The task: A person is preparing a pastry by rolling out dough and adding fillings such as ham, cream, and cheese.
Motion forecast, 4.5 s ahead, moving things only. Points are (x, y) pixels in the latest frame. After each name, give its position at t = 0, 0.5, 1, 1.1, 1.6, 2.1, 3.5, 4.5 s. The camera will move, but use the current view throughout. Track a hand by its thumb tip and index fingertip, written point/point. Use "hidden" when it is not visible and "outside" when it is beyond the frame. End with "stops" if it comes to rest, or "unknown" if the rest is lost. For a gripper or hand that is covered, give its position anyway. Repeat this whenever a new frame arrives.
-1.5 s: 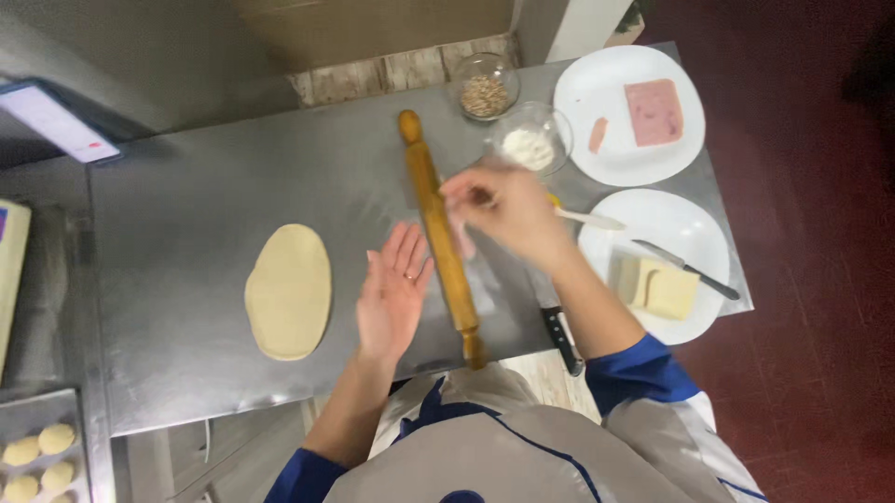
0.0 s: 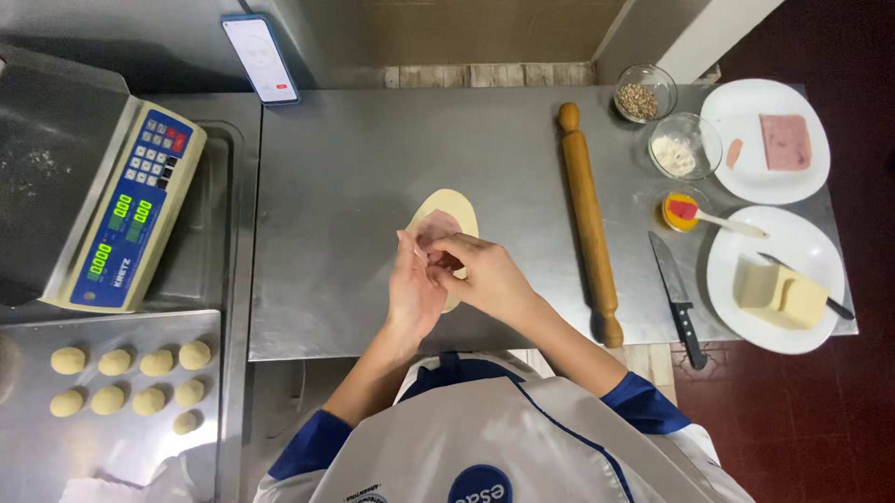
ham slice: (438, 232) (456, 218) (435, 219) (432, 219) (414, 227) (413, 225) (444, 225) (439, 236)
ham slice: hidden hidden hidden hidden hidden hidden (409, 258) (346, 289)
left hand: (401, 229)/(447, 219) (420, 213)/(466, 210) (405, 219)/(442, 214) (399, 217)/(440, 211) (380, 220)/(419, 210) (388, 227)/(425, 219) (397, 249)/(404, 247) (338, 285)/(338, 284)
right hand: (436, 273)/(429, 251) (455, 255)/(450, 232) (431, 262)/(430, 236) (428, 265)/(426, 235) (417, 269)/(411, 237) (413, 271)/(408, 236) (454, 206)/(443, 202) (447, 211)/(435, 207)

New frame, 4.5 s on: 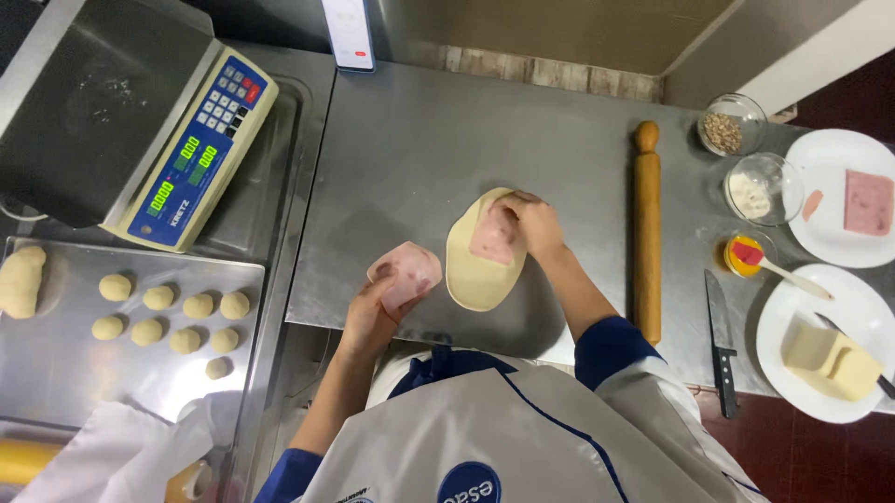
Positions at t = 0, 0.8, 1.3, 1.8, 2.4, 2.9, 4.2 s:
ham slice: (406, 274) (418, 270) (464, 270) (489, 272) (491, 261) (537, 257) (473, 257)
small black-handled knife: (857, 352) (857, 352) (857, 352) (857, 352) (857, 352) (861, 349) (484, 256)
left hand: (398, 269)/(398, 268) (413, 266)/(418, 261) (456, 246)/(456, 253) (467, 245)/(484, 252) (465, 237)/(487, 241) (512, 227)/(542, 237) (424, 231)/(485, 229)
right hand: (509, 210)/(498, 205) (498, 234)/(500, 210) (490, 254)/(488, 247) (694, 311)/(705, 302) outside (882, 386)/(892, 361) (511, 316)/(499, 273)

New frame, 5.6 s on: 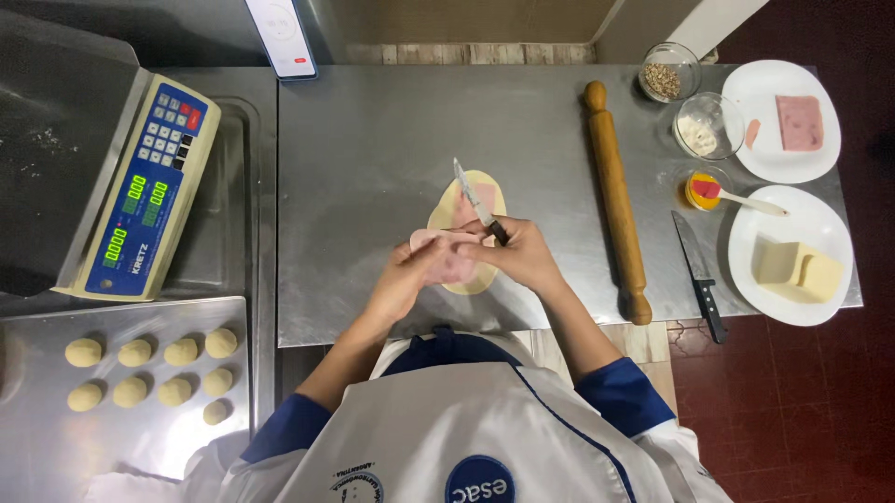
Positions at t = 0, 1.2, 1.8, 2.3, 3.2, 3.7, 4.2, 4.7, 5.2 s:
ham slice: (442, 257) (432, 251) (430, 241) (408, 232) (478, 229) (489, 244) (492, 243) (464, 251) (463, 262)
small ham piece: hidden hidden (462, 249) (472, 254) (797, 165) (757, 140) stops
small black-handled knife: (478, 204) (472, 211) (463, 215) (490, 216) (846, 123) (791, 133) (641, 187) (501, 228) (490, 231)
left hand: (452, 227)/(460, 236) (435, 227)/(438, 229) (441, 238)/(437, 223) (416, 225)/(413, 206) (488, 223)/(484, 210) (507, 239)/(494, 227) (495, 240)/(487, 227) (458, 249)/(447, 238) (451, 260)/(445, 250)
right hand: (456, 254)/(460, 227) (456, 251)/(458, 231) (471, 248)/(476, 232) (488, 254)/(494, 247) (817, 159)/(833, 159) (781, 141)/(783, 149) (610, 196)/(604, 188) (477, 257)/(482, 252) (476, 263)/(490, 263)

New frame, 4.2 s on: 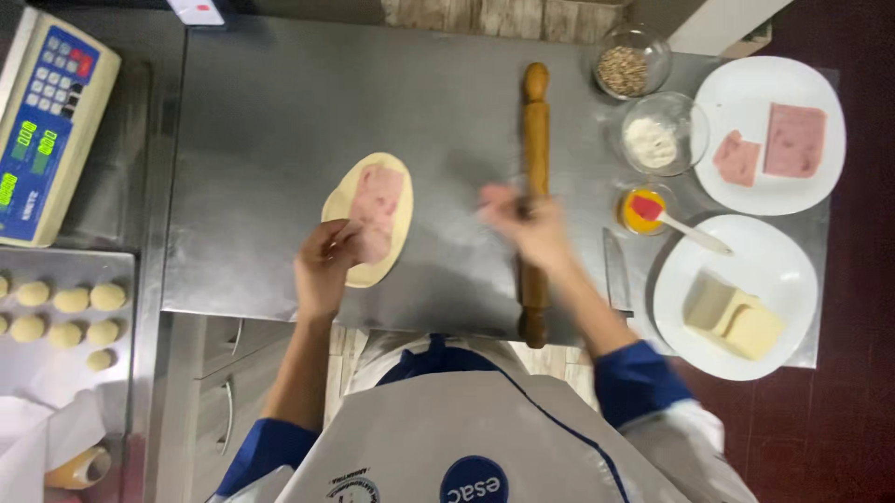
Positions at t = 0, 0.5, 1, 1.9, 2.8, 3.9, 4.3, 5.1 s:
small black-handled knife: (529, 203) (391, 223) (382, 224) (390, 229) (758, 342) (630, 297) (507, 262) (341, 272)
small piece of cheese: hidden hidden hidden hidden hidden (611, 284) (463, 261) (325, 240)
left hand: (358, 240)/(351, 224) (332, 241)/(326, 227) (346, 248)/(340, 237) (328, 238)/(314, 220) (494, 254)/(496, 244) (575, 282)/(586, 252) (464, 263)/(470, 244) (324, 243)/(327, 222)
right hand: (484, 209)/(486, 198) (356, 252)/(368, 246) (360, 257)/(380, 257) (376, 258)/(398, 249) (733, 353)/(754, 354) (600, 286)/(616, 269) (484, 271)/(502, 249) (367, 302)/(343, 278)

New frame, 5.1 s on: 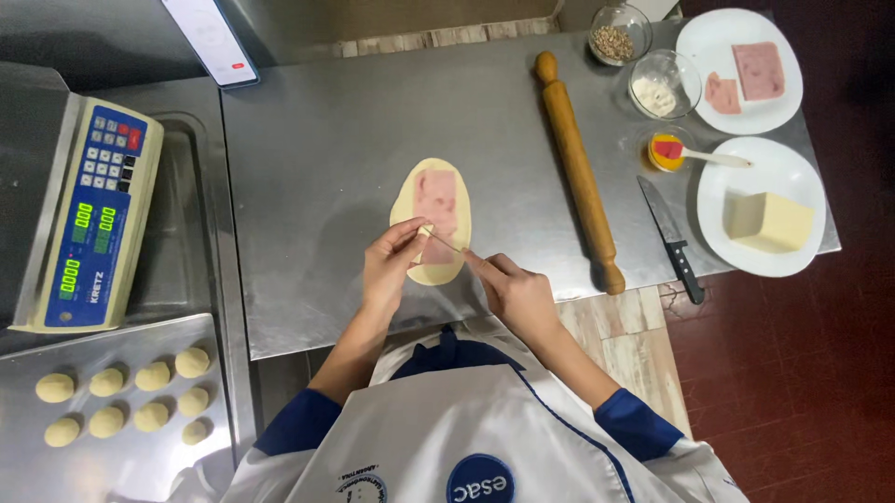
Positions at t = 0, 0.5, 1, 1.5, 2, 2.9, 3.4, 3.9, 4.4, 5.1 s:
small black-handled knife: (459, 250) (455, 196) (453, 188) (442, 225) (442, 226) (448, 228) (445, 227) (446, 209) (441, 212) (441, 234)
small piece of cheese: (424, 233) (408, 219) (398, 222) (401, 217) (405, 217) (403, 215) (406, 220) (394, 220) (396, 219) (405, 221)
left hand: (426, 235)/(420, 218) (410, 224)/(404, 208) (399, 225)/(393, 212) (402, 220)/(399, 203) (404, 223)/(401, 202) (401, 216)/(398, 200) (406, 223)/(402, 205) (396, 222)/(391, 207) (396, 222)/(391, 207) (404, 227)/(398, 210)
right hand: (488, 271)/(462, 255) (473, 210)/(460, 195) (473, 204)/(459, 187) (465, 246)/(446, 231) (456, 247)/(443, 233) (467, 249)/(456, 242) (463, 246)/(450, 234) (462, 238)/(455, 221) (460, 238)/(451, 216) (464, 258)/(452, 252)

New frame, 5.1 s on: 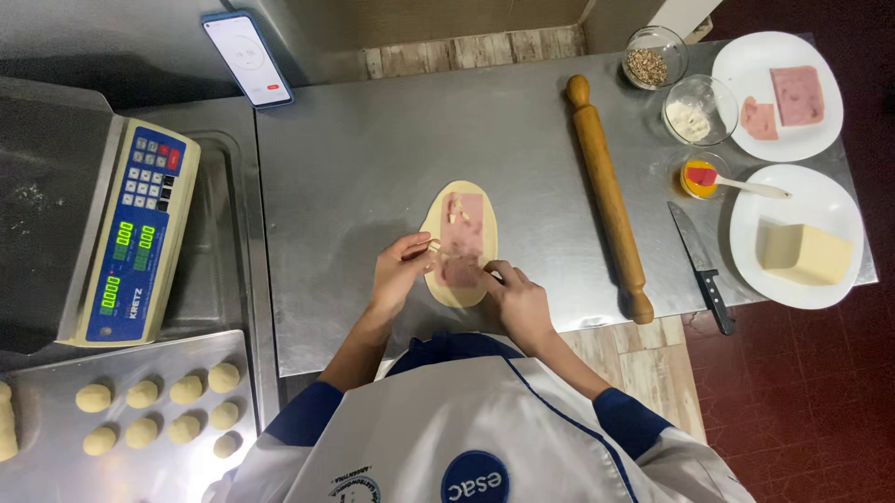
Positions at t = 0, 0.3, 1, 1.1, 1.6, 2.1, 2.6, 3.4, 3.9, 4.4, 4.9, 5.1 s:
small black-handled knife: (471, 264) (474, 245) (494, 224) (499, 228) (472, 267) (475, 253) (491, 240) (482, 262) (473, 267) (472, 267) (480, 246) (479, 250)
right hand: (494, 289)/(481, 283) (496, 273)/(486, 255) (510, 245)/(503, 225) (511, 248)/(501, 230) (492, 288)/(476, 280) (499, 277)/(485, 261) (507, 260)/(497, 243) (496, 283)/(484, 274) (493, 289)/(473, 278) (494, 290)/(475, 278) (502, 271)/(491, 257) (500, 271)/(491, 256)

